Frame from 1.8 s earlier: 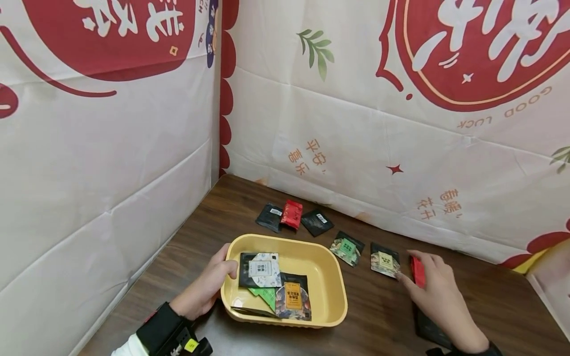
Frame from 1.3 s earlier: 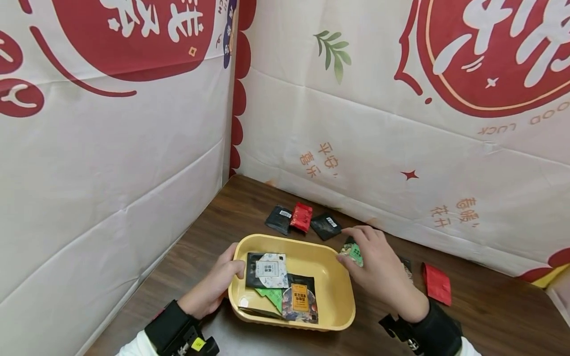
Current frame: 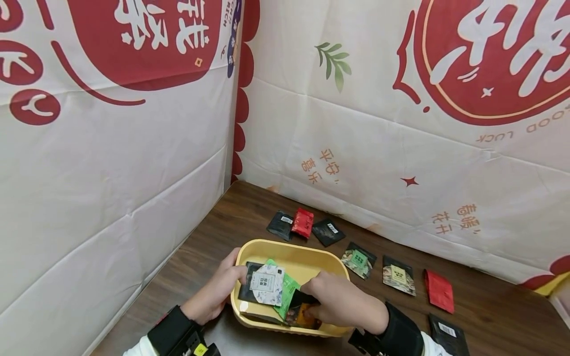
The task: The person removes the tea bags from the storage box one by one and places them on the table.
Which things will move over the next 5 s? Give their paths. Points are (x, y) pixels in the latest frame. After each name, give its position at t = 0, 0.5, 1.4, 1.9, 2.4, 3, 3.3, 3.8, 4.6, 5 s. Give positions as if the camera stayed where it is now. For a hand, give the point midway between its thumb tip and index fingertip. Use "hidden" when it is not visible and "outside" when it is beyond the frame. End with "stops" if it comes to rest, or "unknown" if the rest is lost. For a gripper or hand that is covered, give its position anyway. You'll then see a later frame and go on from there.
black tea bag with orange label: (305, 311) (324, 277) (398, 318) (393, 318) (395, 325) stops
bright green tea pouch: (287, 292) (287, 292) (287, 292) (287, 292) (287, 292) (287, 292) (287, 314) (288, 296) (365, 251) (372, 288)
right hand: (319, 309) (337, 278) (408, 305) (403, 301) (352, 263) (298, 281) (287, 282) (284, 274) (385, 239) (392, 269)

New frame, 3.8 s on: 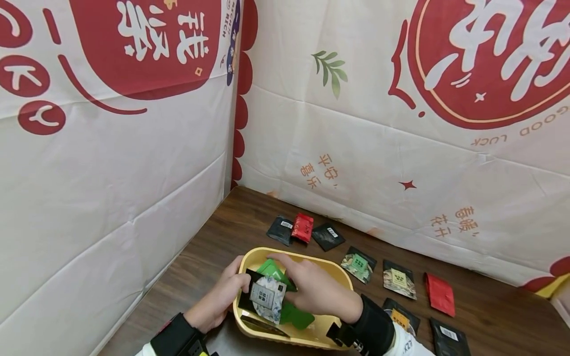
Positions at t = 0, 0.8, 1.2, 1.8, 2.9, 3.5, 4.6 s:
yellow plastic storage box: (294, 297) (294, 293) (294, 292) (293, 289) (289, 290) (290, 293) (282, 281)
bright green tea pouch: (288, 297) (364, 253) (371, 289) (357, 311) (359, 301) stops
black and white tea bag: (264, 297) (264, 297) (264, 297) (264, 297) (259, 297) (258, 303) (344, 254)
left hand: (262, 274) (258, 271) (257, 269) (256, 267) (255, 269) (257, 272) (246, 261)
right hand: (285, 278) (384, 242) (391, 272) (368, 293) (279, 278) (265, 284) (352, 241)

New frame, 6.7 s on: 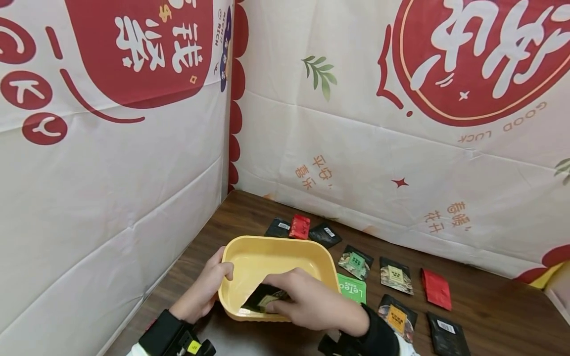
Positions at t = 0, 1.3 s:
yellow plastic storage box: (279, 277) (297, 302)
dark tea bag with yellow-green label: (265, 300) outside
left hand: (245, 262) (260, 282)
right hand: (271, 303) outside

